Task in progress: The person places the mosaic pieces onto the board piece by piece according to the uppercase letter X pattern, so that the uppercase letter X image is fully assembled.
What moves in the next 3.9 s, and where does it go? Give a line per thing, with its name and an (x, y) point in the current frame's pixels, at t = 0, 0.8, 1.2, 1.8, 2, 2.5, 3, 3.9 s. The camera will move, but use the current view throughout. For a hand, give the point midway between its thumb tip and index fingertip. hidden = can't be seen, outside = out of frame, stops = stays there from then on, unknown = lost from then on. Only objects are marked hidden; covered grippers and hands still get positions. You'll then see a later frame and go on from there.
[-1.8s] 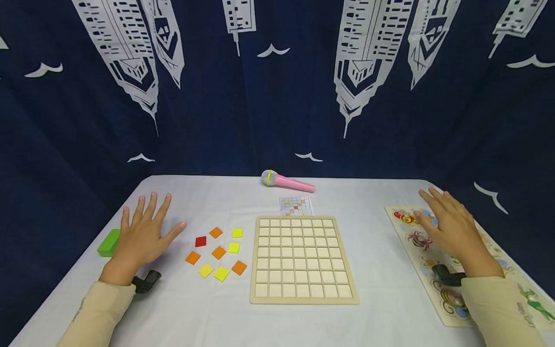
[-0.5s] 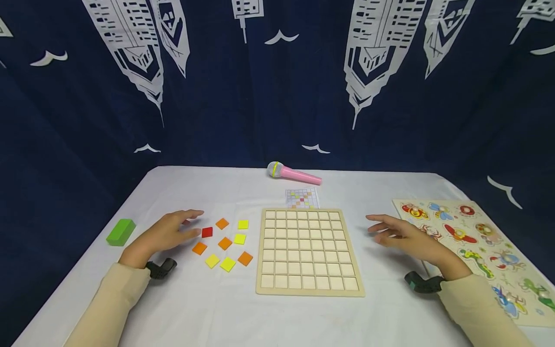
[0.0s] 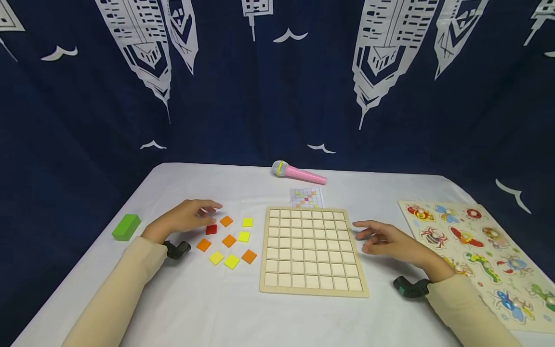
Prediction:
orange square mosaic tile: (226, 221) (226, 221) (226, 222) (226, 222) (226, 220) (232, 216) (243, 214) (264, 216)
left hand: (224, 215) (232, 222) (231, 223) (230, 224) (230, 223) (236, 220) (247, 215) (269, 218)

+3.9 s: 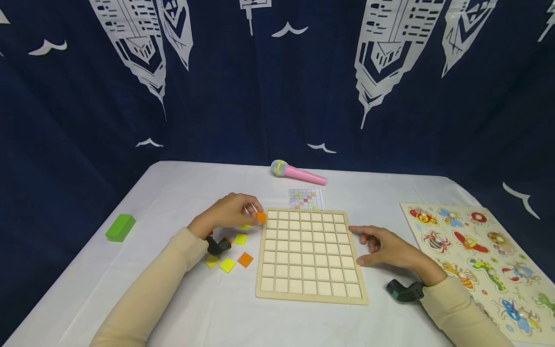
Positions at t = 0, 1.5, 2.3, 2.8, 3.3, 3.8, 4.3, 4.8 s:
orange square mosaic tile: (261, 218) (284, 222) stops
yellow square mosaic tile: (245, 227) (245, 227) (245, 227) (245, 227) (245, 227) (244, 224) (246, 222) (247, 216)
left hand: (266, 219) (288, 224) (285, 224) (267, 214) (251, 219) (248, 224) (248, 224) (249, 218)

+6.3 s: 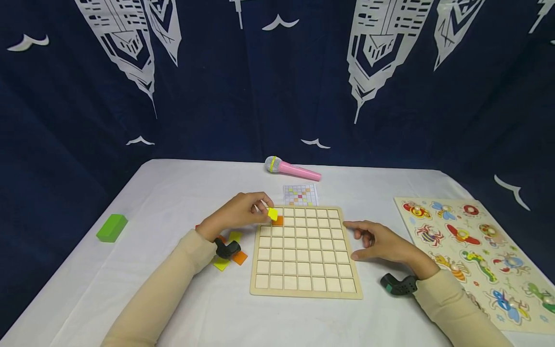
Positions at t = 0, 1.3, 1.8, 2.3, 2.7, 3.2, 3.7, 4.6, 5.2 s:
yellow square mosaic tile: (272, 214) (314, 215) (320, 219) (323, 220) stops
left hand: (277, 215) (319, 216) (324, 219) (328, 221) (328, 223) (326, 222) (317, 219) (254, 214) (206, 235)

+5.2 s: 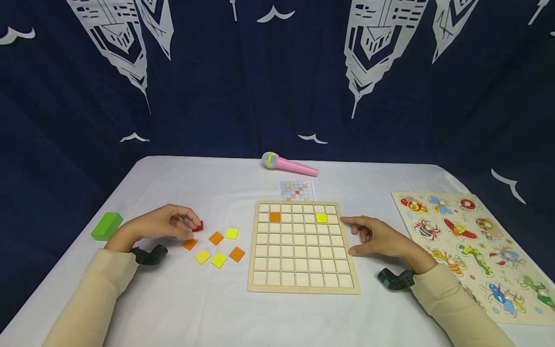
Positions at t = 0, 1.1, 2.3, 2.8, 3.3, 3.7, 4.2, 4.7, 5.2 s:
orange square mosaic tile: (189, 244) (188, 245) (198, 221) (208, 223) (226, 218) (246, 219) (260, 222) (273, 225) (282, 226)
left hand: (203, 233) (195, 247) (204, 226) (215, 226) (232, 223) (253, 222) (267, 225) (280, 229) (289, 229)

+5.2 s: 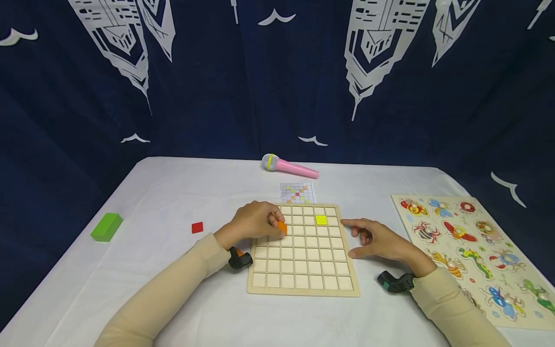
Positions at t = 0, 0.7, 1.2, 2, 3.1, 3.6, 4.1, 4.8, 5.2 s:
yellow square mosaic tile: (231, 236) (231, 236) (231, 236) (231, 236) (231, 236) (231, 235) (233, 234) (239, 230) (245, 227)
left hand: (289, 231) (294, 230) (294, 231) (283, 224) (238, 230) (233, 237) (235, 235) (240, 231) (246, 230)

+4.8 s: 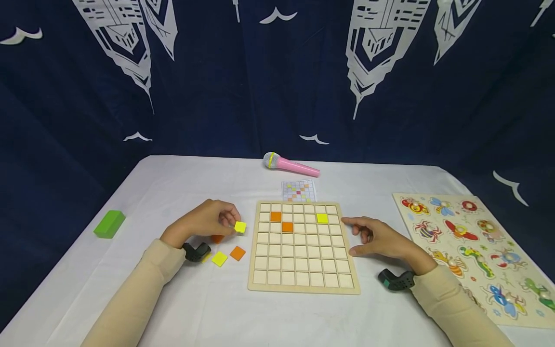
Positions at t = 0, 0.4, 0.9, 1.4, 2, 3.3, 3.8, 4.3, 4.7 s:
yellow square mosaic tile: (240, 227) (246, 225) (257, 222) (275, 220) (295, 223) (312, 227) stops
left hand: (241, 229) (247, 228) (258, 225) (276, 222) (298, 224) (314, 228) (314, 229) (301, 221) (273, 209)

